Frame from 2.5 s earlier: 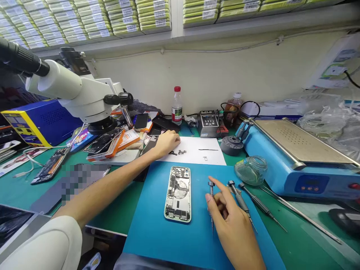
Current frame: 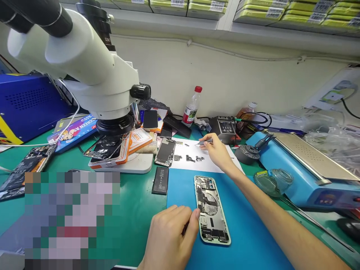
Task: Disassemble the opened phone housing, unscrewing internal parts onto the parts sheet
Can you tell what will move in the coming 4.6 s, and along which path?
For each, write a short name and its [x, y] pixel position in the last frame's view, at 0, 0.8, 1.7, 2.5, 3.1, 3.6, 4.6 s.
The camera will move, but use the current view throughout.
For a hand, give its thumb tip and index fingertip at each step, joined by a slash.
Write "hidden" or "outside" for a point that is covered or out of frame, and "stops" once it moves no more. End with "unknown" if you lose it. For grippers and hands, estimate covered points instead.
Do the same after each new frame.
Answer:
grey precision screwdriver: [207, 141] [228, 199] [224, 202] [222, 205] [243, 205] [225, 203] [215, 204]
left hand: [193, 209]/[187, 235] [203, 214]/[204, 198] [201, 216]/[210, 207] [202, 220]/[210, 211] [195, 215]/[202, 214] [196, 221]/[200, 212] [195, 221]/[200, 211]
right hand: [200, 138]/[200, 136] [226, 197]/[231, 174] [222, 201]/[226, 180] [220, 202]/[223, 180] [232, 204]/[254, 181] [213, 205]/[222, 182] [218, 209]/[218, 191]

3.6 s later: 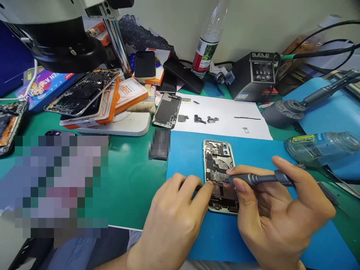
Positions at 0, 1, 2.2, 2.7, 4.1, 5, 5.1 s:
grey precision screwdriver: [259, 179] [240, 180] [248, 180] [245, 180] [237, 175] [304, 186] [288, 187]
left hand: [205, 191]/[211, 182] [204, 191]/[211, 182] [209, 195]/[215, 190] [210, 196]/[215, 185] [209, 193]/[213, 183] [201, 193]/[212, 192] [201, 193]/[210, 191]
right hand: [233, 178]/[261, 150] [240, 184]/[257, 165] [239, 182]/[256, 163] [241, 183]/[259, 161] [228, 181]/[256, 158] [266, 181]/[333, 151] [284, 184]/[315, 148]

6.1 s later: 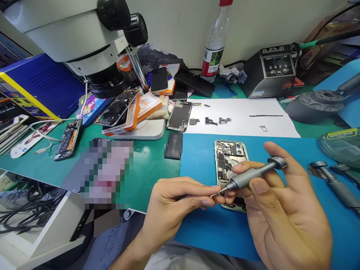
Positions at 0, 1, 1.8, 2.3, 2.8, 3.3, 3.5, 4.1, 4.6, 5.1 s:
opened phone housing: [232, 174] [232, 174] [232, 174] [232, 174] [232, 174] [232, 174] [232, 174] [232, 174] [236, 177] [232, 191]
grey precision screwdriver: [249, 177] [280, 174] [248, 172] [247, 175] [247, 178] [241, 177] [236, 180] [338, 180] [341, 184] [344, 188]
left hand: [216, 197]/[220, 187] [226, 199]/[229, 204] [224, 196]/[227, 202] [226, 199]/[225, 208] [225, 198]/[227, 200] [224, 197]/[227, 201] [221, 198]/[229, 204] [239, 215]/[235, 221] [263, 208]/[247, 163] [211, 211]/[204, 161]
right hand: [256, 174]/[266, 143] [243, 176]/[292, 141] [224, 173]/[238, 142] unknown

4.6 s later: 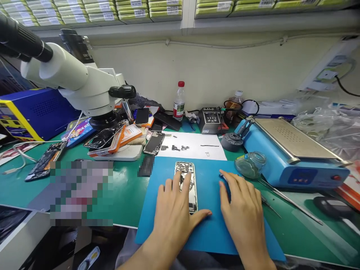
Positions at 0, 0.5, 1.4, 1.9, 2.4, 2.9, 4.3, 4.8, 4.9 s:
opened phone housing: [186, 186] [182, 195] [179, 195] [180, 195] [183, 193] [178, 190] [190, 208] stops
small SIM card tray: [208, 154] [208, 149] [169, 181] [170, 182] hidden hidden hidden hidden hidden
small black camera module with flex cable: [184, 148] [184, 148] [184, 148] [184, 148] [184, 148] [184, 147] [184, 184] stops
left hand: [202, 208]/[190, 174] [167, 214]/[164, 173] [161, 206]/[159, 200] [160, 207]/[161, 200] [161, 207]/[160, 195] [169, 212]/[161, 186] unknown
right hand: [223, 183]/[221, 172] [202, 155]/[204, 148] [163, 171]/[164, 177] [166, 177]/[164, 182] [177, 153]/[180, 147] [179, 153]/[182, 145] [184, 183]/[184, 186] [186, 185]/[184, 181] [187, 186]/[184, 181]

